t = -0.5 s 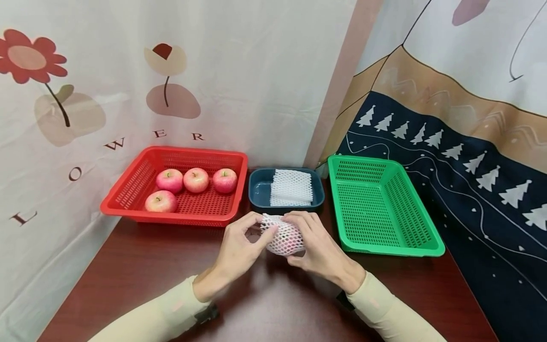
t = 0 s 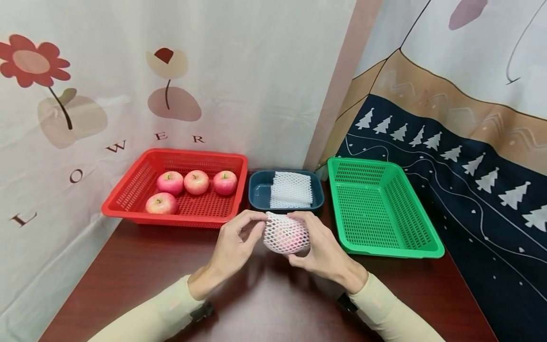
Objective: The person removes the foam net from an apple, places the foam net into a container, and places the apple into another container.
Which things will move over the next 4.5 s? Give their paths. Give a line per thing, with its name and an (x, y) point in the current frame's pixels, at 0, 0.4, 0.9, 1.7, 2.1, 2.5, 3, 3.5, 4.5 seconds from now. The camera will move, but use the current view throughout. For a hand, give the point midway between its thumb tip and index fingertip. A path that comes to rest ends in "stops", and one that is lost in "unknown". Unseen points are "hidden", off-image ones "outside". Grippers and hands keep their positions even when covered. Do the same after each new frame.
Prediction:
red apple: (285, 237) (286, 238) (280, 240) (273, 226) (268, 218) (265, 213) (256, 210) (252, 208) (247, 208)
white foam net: (285, 234) (289, 238) (291, 240) (290, 227) (289, 219) (291, 225) (294, 218) (294, 195) (278, 192)
left hand: (260, 223) (272, 237) (275, 240) (272, 225) (267, 217) (261, 211) (252, 206) (248, 203) (244, 205)
right hand: (280, 236) (282, 238) (281, 238) (287, 230) (291, 224) (290, 215) (294, 208) (295, 187) (274, 190)

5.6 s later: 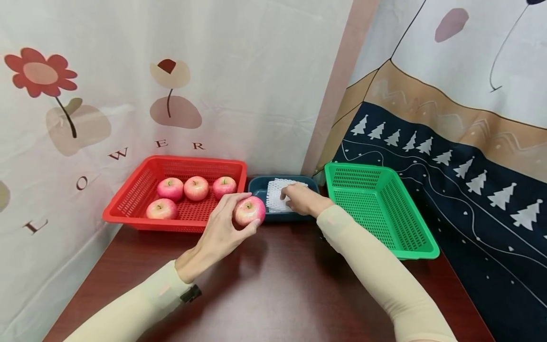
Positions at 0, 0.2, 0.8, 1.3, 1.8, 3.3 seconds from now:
red apple: (249, 212) (248, 212) (246, 208) (239, 202) (229, 196) (203, 203)
left hand: (247, 209) (247, 209) (244, 206) (236, 198) (226, 192) (199, 200)
right hand: (275, 202) (276, 199) (281, 194) (287, 192) (294, 193) (329, 194)

